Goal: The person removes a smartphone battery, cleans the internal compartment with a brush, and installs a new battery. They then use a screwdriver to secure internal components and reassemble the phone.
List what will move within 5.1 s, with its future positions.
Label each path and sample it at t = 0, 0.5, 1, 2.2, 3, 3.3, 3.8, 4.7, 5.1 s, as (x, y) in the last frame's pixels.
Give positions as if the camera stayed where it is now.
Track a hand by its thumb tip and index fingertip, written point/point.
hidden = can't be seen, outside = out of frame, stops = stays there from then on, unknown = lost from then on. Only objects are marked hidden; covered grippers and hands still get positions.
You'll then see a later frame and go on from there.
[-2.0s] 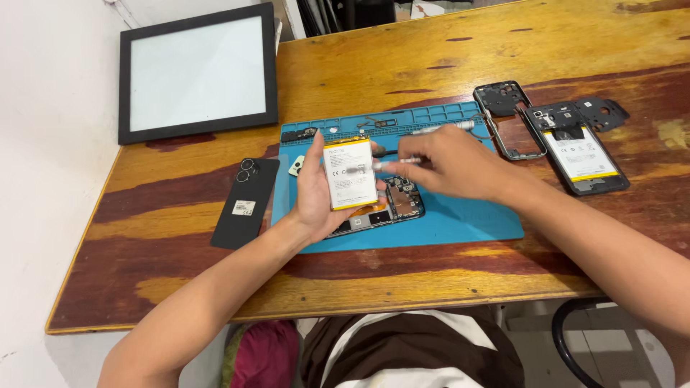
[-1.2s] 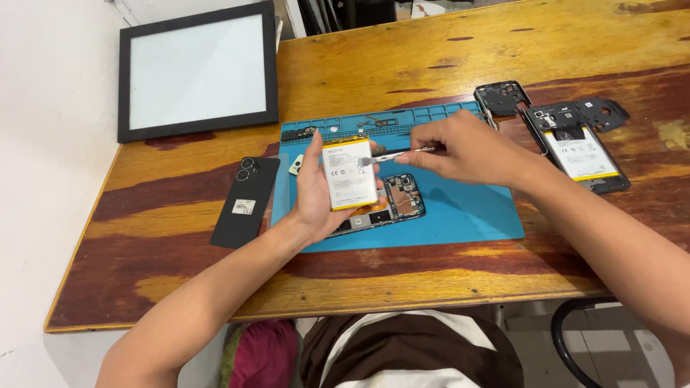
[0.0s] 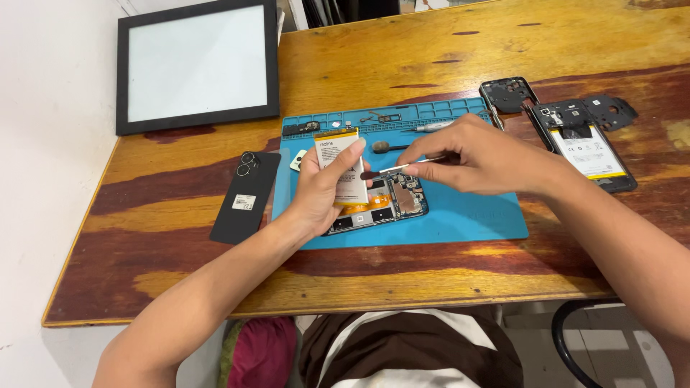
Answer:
left hand: (358, 146)/(357, 150) (352, 142)/(353, 144) (355, 140)/(357, 140) (350, 136)/(353, 138) (348, 134)/(350, 143) (346, 133)/(348, 140) (345, 132)/(348, 141) (342, 131)/(350, 144) (328, 125)/(350, 138)
right hand: (410, 176)/(396, 165) (413, 176)/(399, 167) (411, 176)/(399, 164) (399, 173)/(397, 163) (406, 190)/(396, 180) (401, 179)/(398, 170) (401, 177)/(401, 169) (407, 185)/(408, 184) (404, 181)/(403, 177)

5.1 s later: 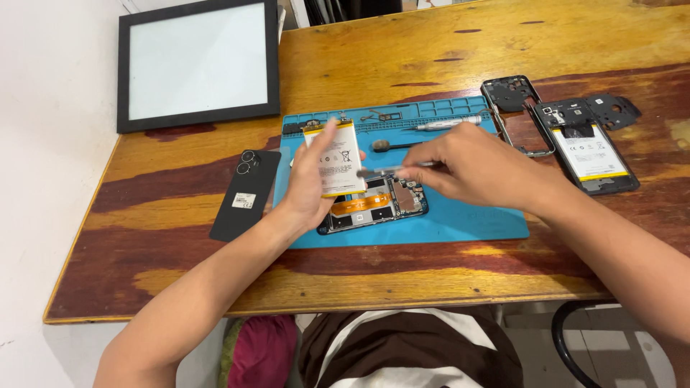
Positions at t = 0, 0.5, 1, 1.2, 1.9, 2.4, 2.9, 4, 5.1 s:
white phone battery with yellow edges: (335, 160) (347, 166) (352, 172) (354, 174) (363, 186) stops
small brush with flat metal handle: (404, 169) (391, 179) (395, 164) (397, 165) (397, 166) (397, 169) (398, 164) (395, 173) (397, 187)
left hand: (328, 123)/(350, 136) (290, 118)/(380, 139) (298, 122)/(385, 144) (298, 124)/(387, 143) (317, 134)/(395, 157) stops
right hand: (404, 180)/(403, 175) (383, 190)/(397, 181) (388, 171)/(402, 170) (388, 173)/(404, 173) (389, 174)/(419, 189) (389, 175)/(413, 190) (390, 172)/(396, 172) (387, 182)/(400, 191) (391, 198)/(416, 202)

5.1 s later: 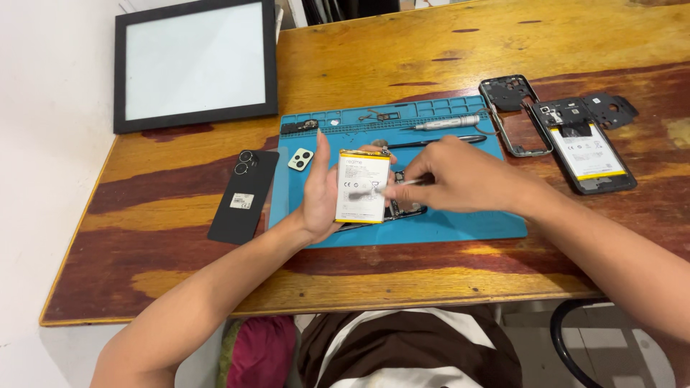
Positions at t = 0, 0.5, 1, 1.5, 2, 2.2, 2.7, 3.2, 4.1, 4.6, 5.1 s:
white phone battery with yellow edges: (362, 186) (363, 188) (364, 188) (367, 189) (369, 194) (372, 195) (370, 197) (370, 196) (350, 168) (339, 153) (341, 151)
small brush with flat metal handle: (397, 186) (413, 173) (420, 160) (419, 143) (411, 152) (408, 155) (405, 160) (406, 164) (430, 134) (433, 106) (413, 106)
black-handled brush: (427, 142) (427, 142) (427, 142) (427, 142) (427, 142) (427, 142) (427, 142) (427, 142) (425, 143) (429, 117) (415, 112)
left hand: (316, 134)/(395, 158) (318, 134)/(393, 156) (323, 134)/(394, 155) (322, 138)/(394, 156) (390, 176)/(400, 174) (394, 179)/(403, 178) (393, 181)/(400, 176) (397, 191)/(401, 183) (371, 161)/(376, 151) (358, 149)/(361, 136) (359, 147)/(363, 127)
right hand: (391, 197)/(416, 201) (404, 186)/(443, 192) (412, 171)/(466, 179) (413, 166)/(411, 159) (407, 170)/(408, 165) (411, 172)/(409, 166) (411, 175)/(403, 171) (414, 179)/(404, 174) (436, 146)/(436, 128) (436, 122)/(445, 113) (426, 118)/(426, 111)

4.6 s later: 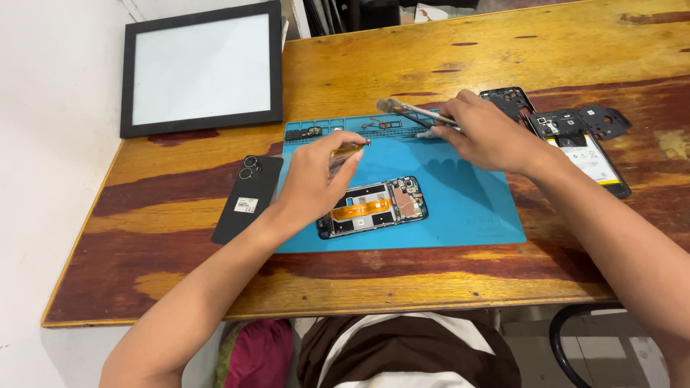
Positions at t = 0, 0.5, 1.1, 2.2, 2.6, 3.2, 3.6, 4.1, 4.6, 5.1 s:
white phone battery with yellow edges: (341, 160) (342, 157) (340, 163) (336, 165) (337, 166) (347, 166) (349, 176) (329, 155) (323, 174) (334, 190)
small brush with flat metal handle: (431, 114) (412, 115) (409, 127) (401, 128) (398, 132) (424, 149) (431, 187) (441, 164) (446, 148) (432, 178)
black-handled brush: (428, 125) (414, 120) (413, 132) (410, 131) (409, 132) (431, 148) (436, 186) (448, 165) (462, 160) (457, 163)
left hand: (359, 156)/(362, 143) (360, 154)/(363, 134) (357, 150)/(363, 129) (354, 149)/(362, 130) (358, 149)/(367, 134) (358, 169)/(361, 141) (378, 208)/(365, 163) (361, 157)/(350, 131) (337, 222)/(347, 159) (349, 233)/(361, 187)
right hand: (435, 130)/(443, 122) (425, 126)/(425, 119) (420, 139)/(423, 129) (418, 138)/(421, 129) (415, 140)/(419, 130) (436, 154)/(434, 152) (450, 189)/(449, 191) (463, 167)/(463, 163) (459, 149)/(454, 142) (439, 178)/(426, 170)

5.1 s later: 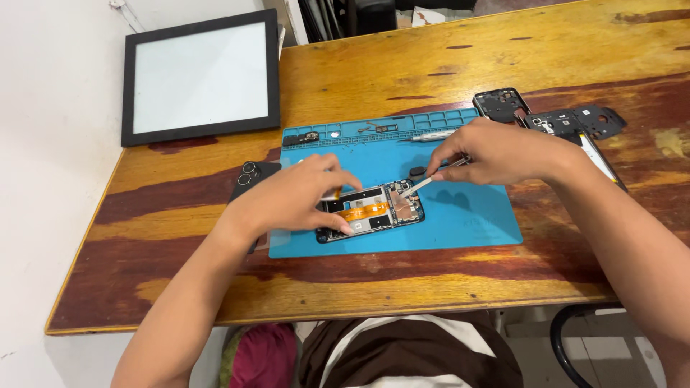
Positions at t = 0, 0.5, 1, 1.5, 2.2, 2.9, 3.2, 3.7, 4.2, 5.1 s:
white phone battery with yellow edges: (331, 194) (340, 202) (345, 201) (350, 200) (350, 197) (349, 197) (349, 197) (351, 198) stops
small brush with flat metal handle: (429, 180) (426, 184) (424, 182) (428, 171) (427, 162) (433, 176) (424, 157) (420, 184) stops
black-handled brush: (453, 165) (449, 168) (450, 164) (453, 160) (427, 176) (433, 193) (428, 163) (424, 186) stops
left hand: (347, 236)/(358, 190) (364, 222)/(366, 204) (365, 222)/(367, 205) (365, 222)/(369, 205) (365, 223)/(370, 206) (365, 222)/(368, 206) (364, 223)/(366, 208) (377, 211)/(370, 201) (382, 210)/(373, 198) (383, 204)/(370, 203)
right hand: (435, 179)/(422, 172) (436, 185)/(429, 175) (434, 182)/(432, 177) (432, 179)/(440, 173) (436, 185)/(441, 181) (433, 204)/(441, 201) (421, 173)/(442, 172) (422, 197)/(440, 197) (424, 194)/(440, 194) (424, 195)/(440, 191)

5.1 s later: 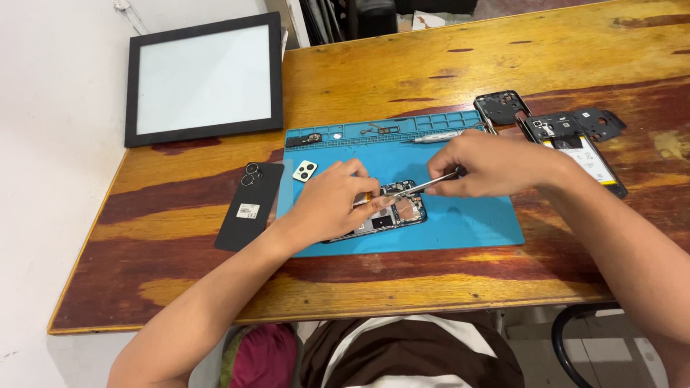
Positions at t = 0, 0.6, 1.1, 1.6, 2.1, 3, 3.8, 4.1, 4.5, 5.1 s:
white phone battery with yellow edges: (361, 198) (360, 197) (347, 176) (310, 162) (310, 168) (292, 175) stops
small brush with flat metal handle: (425, 185) (433, 160) (439, 153) (433, 154) (432, 158) (432, 159) stops
black-handled brush: (430, 184) (439, 163) (445, 149) (444, 151) (447, 155) stops
left hand: (388, 206)/(375, 205) (388, 207)/(376, 200) (364, 185)/(367, 168) (327, 160)/(319, 139) (333, 167)/(315, 141) (387, 232)/(391, 206) (392, 240)/(401, 209) (392, 250)/(404, 211) (381, 242)/(390, 199) (303, 193)/(281, 169)
right hand: (429, 198)/(444, 194) (438, 175)/(459, 179) (440, 161)/(449, 148) (444, 166)/(447, 152) (446, 168)/(450, 155) (446, 168)/(451, 156) (445, 168)/(450, 154) (443, 166)/(448, 150) (443, 170)/(450, 155) (444, 170)/(448, 156)

